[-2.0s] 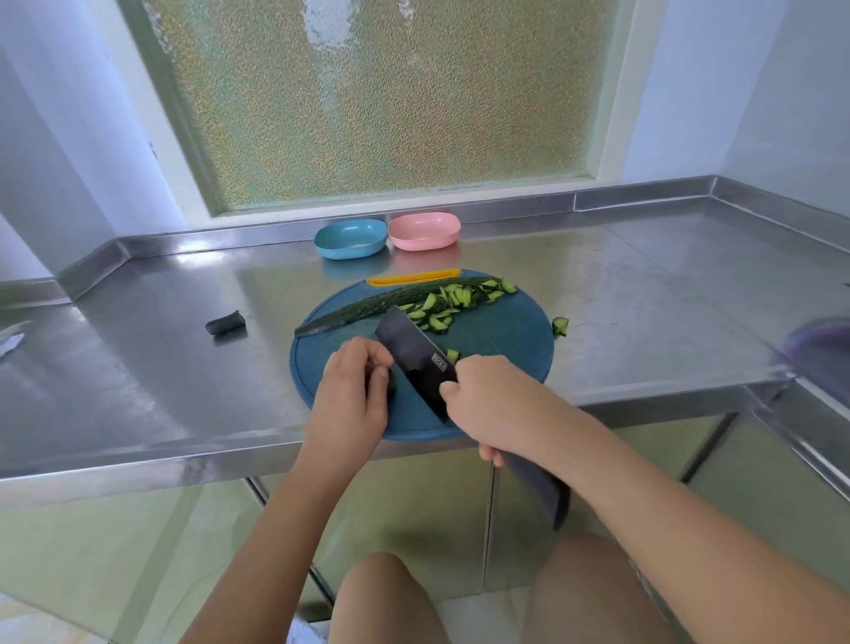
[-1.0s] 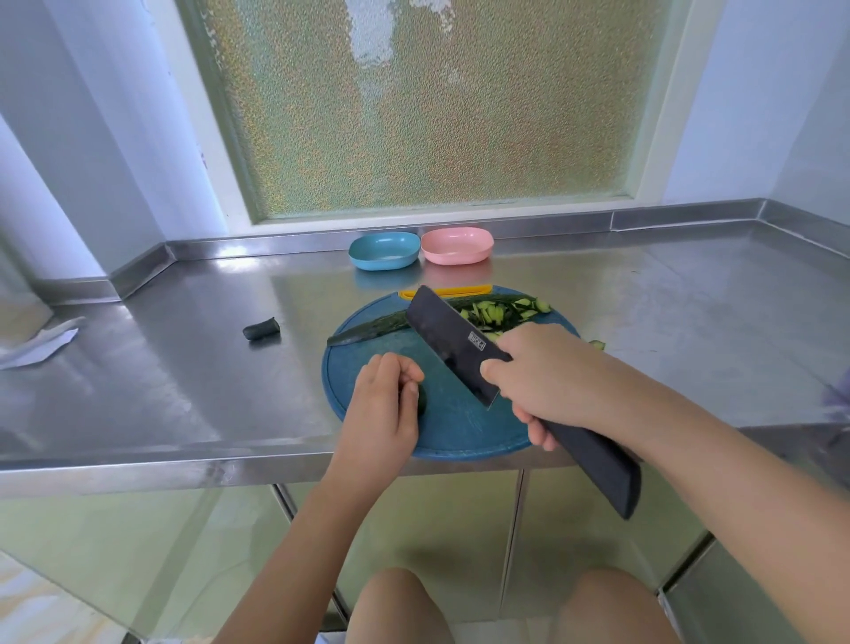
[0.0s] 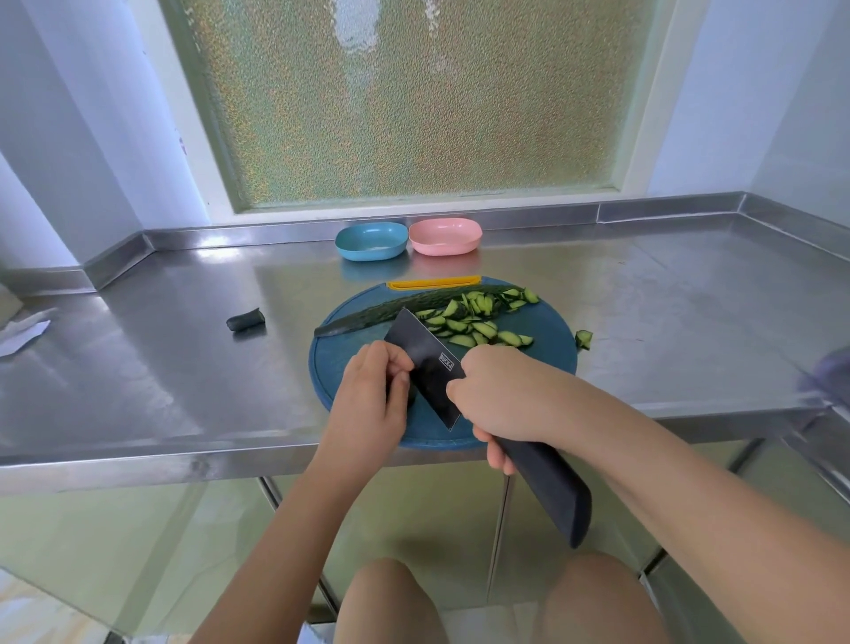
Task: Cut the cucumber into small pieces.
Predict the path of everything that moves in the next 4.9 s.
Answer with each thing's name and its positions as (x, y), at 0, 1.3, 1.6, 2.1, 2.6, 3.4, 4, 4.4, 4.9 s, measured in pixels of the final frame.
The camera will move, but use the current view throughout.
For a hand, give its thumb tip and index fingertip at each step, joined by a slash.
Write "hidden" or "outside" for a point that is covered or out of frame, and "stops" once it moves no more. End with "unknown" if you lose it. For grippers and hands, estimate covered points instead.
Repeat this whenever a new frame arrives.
black kitchen knife: (445, 374) (472, 360) (443, 348) (445, 337) (449, 329) (443, 328) (449, 338) (448, 332) (443, 333)
short cucumber piece: (408, 394) (413, 370) (401, 372) (406, 365) (405, 367) stops
left hand: (398, 375)/(410, 373) (427, 367)/(421, 360) (417, 360)/(416, 357) (418, 357)/(427, 352) (420, 359)/(424, 355) (415, 359)/(422, 357) stops
right hand: (465, 395)/(475, 424) (489, 372)/(499, 398) (454, 338)/(479, 353) (451, 340)/(476, 348) (454, 325)/(485, 337) (452, 324)/(480, 332) (458, 333)/(485, 346) (459, 327)/(487, 335) (455, 322)/(483, 333)

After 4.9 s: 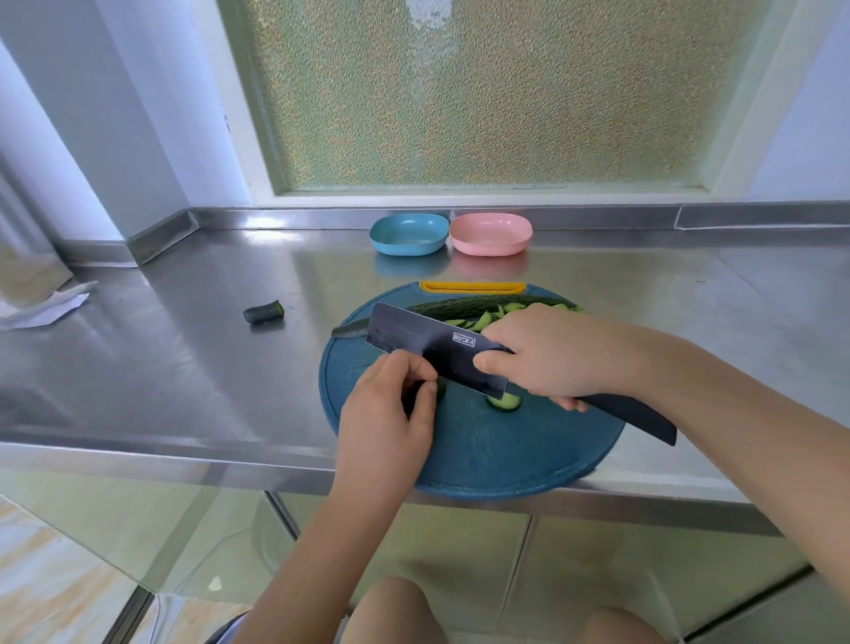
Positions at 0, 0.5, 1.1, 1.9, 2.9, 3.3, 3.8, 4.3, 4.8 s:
black kitchen knife: (465, 357) (465, 370) (464, 360) (468, 375) (458, 371) (465, 381) (467, 369) stops
right hand: (480, 345)/(512, 364) (476, 366)/(503, 391) (479, 351)/(515, 371) (481, 370)/(510, 397) (471, 363)/(506, 382) (478, 378)/(503, 404) (482, 361)/(515, 384) (488, 360)/(523, 381) (480, 365)/(513, 383)

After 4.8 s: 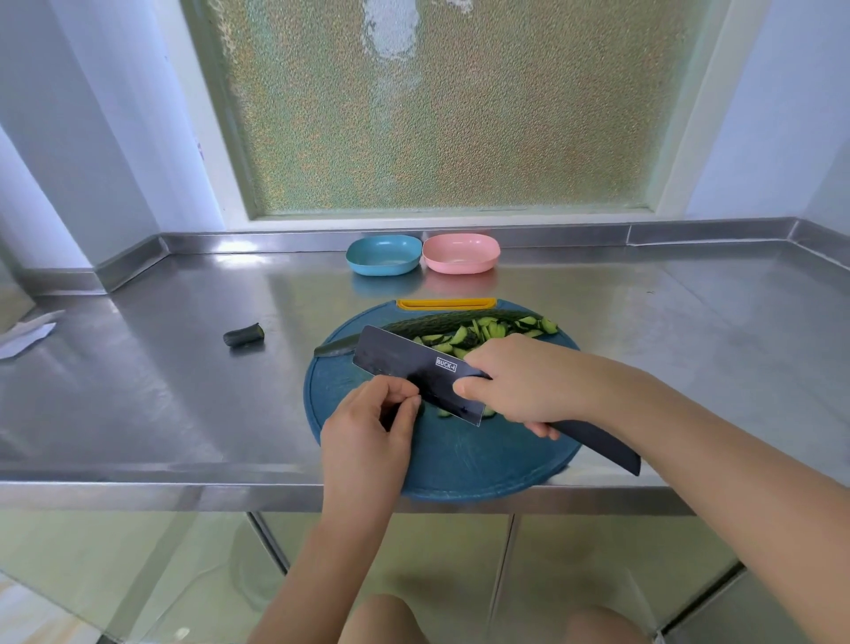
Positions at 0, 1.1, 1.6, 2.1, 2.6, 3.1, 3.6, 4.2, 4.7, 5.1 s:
black kitchen knife: (446, 378) (455, 386) (448, 387) (457, 397) (449, 392) (434, 393) (459, 405) (446, 397) (444, 396) (428, 408)
right hand: (459, 375)/(490, 390) (471, 379)/(500, 402) (461, 386)/(488, 405) (472, 391)/(498, 416) (465, 387)/(494, 408) (446, 387)/(473, 413) (473, 402)/(496, 428) (465, 393)/(488, 418) (458, 392)/(485, 413) (441, 409)/(464, 428)

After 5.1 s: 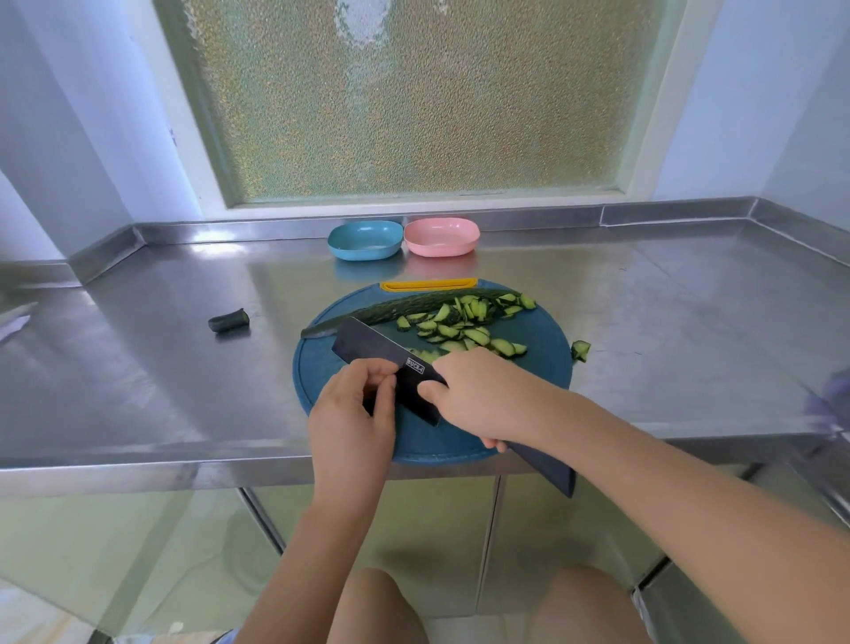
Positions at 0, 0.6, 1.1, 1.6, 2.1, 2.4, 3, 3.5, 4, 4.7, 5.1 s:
black kitchen knife: (414, 380) (433, 370) (433, 372) (417, 384) (435, 374) (428, 378) (405, 386) (433, 384) (417, 378) stops
short cucumber piece: (371, 400) (368, 400) (368, 402) (368, 403) (361, 412) stops
left hand: (386, 378)/(395, 369) (385, 377)/(389, 370) (386, 380)/(393, 375) (389, 378)/(394, 372) (381, 392)/(392, 387) (382, 393)/(392, 385) (382, 396)/(391, 387) (384, 395)/(368, 368) (384, 395)/(379, 380) stops
right hand: (427, 380)/(449, 397) (450, 370)/(477, 390) (448, 369)/(473, 390) (432, 389)/(446, 408) (450, 372)/(475, 394) (442, 376)/(464, 397) (418, 386)/(443, 408) (446, 385)/(473, 408) (427, 379)/(453, 398) (423, 378)/(448, 402) (427, 382)/(445, 397)

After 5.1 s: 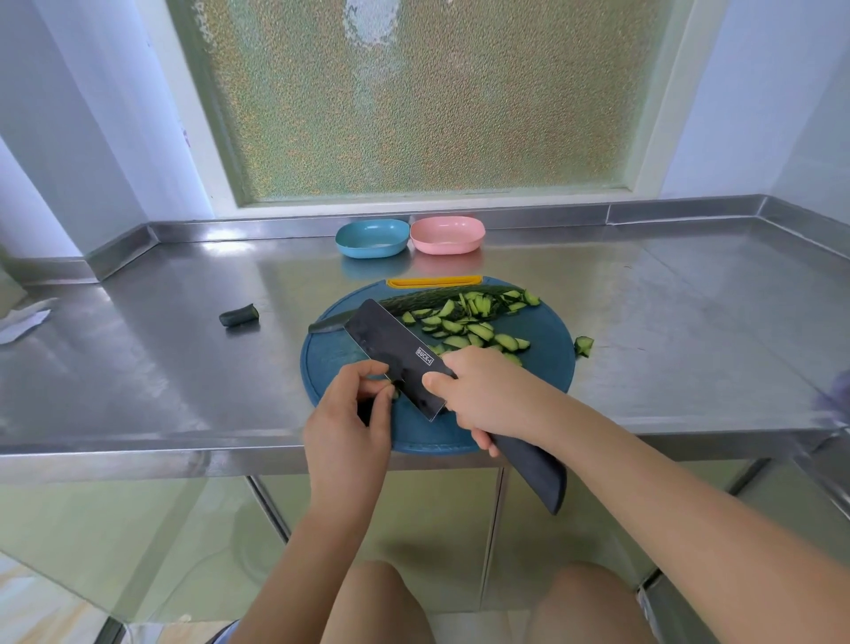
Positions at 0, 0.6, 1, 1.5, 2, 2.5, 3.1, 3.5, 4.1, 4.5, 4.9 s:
black kitchen knife: (421, 370) (407, 380) (416, 379) (420, 374) (403, 382) (404, 382) (398, 379) (408, 366) (405, 372) stops
short cucumber piece: (365, 408) (354, 408) (354, 400) (356, 401) (352, 404) (364, 401) (377, 397) stops
left hand: (387, 389)/(386, 371) (369, 381)/(356, 368) (368, 372)/(352, 364) (373, 373)/(374, 378) (383, 386)/(381, 394) (398, 383)/(367, 394) (392, 383)/(368, 402) (395, 382)/(362, 396) (395, 381)/(366, 405) (393, 383)/(372, 406) (393, 384)/(377, 401)
right hand: (431, 375)/(449, 390) (408, 379)/(434, 396) (420, 385)/(438, 410) (428, 372)/(445, 400) (411, 381)/(437, 405) (411, 381)/(428, 394) (405, 378)/(428, 395) (416, 362)/(441, 388) (410, 370)/(438, 395) stops

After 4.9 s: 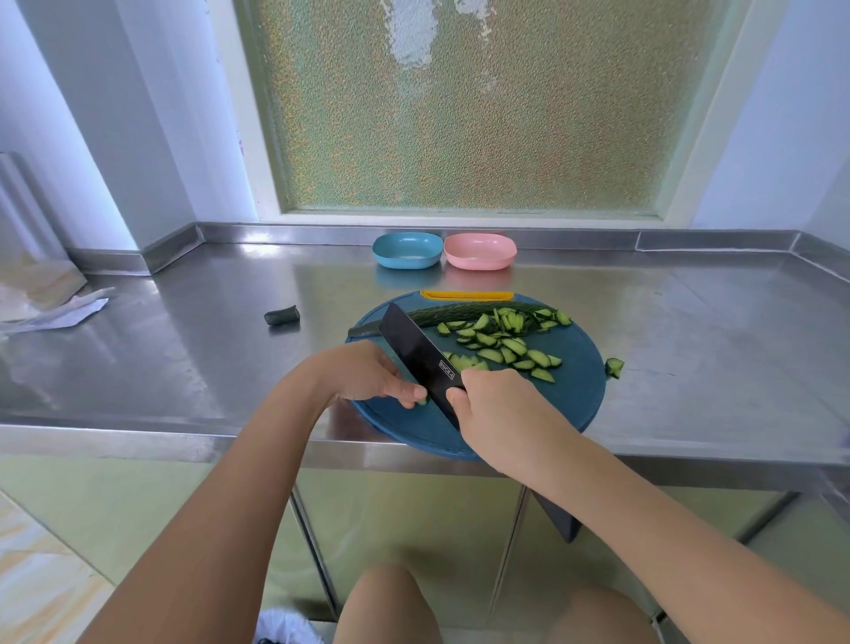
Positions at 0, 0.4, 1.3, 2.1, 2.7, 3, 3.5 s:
black kitchen knife: (444, 381) (451, 380) (464, 385) (458, 389) (444, 389) (435, 394) (435, 395)
short cucumber piece: (418, 401) (411, 401) (414, 403) (413, 389) (404, 390) hidden hidden
left hand: (431, 389)/(414, 405) (428, 380)/(403, 408) (428, 412)/(412, 398) (418, 392)/(424, 389) (410, 395)/(393, 402) (415, 393)/(392, 405) (421, 396)/(395, 399)
right hand: (448, 381)/(471, 404) (457, 380)/(474, 409) (471, 383)/(492, 416) (466, 386)/(488, 420) (445, 389)/(462, 407) stops

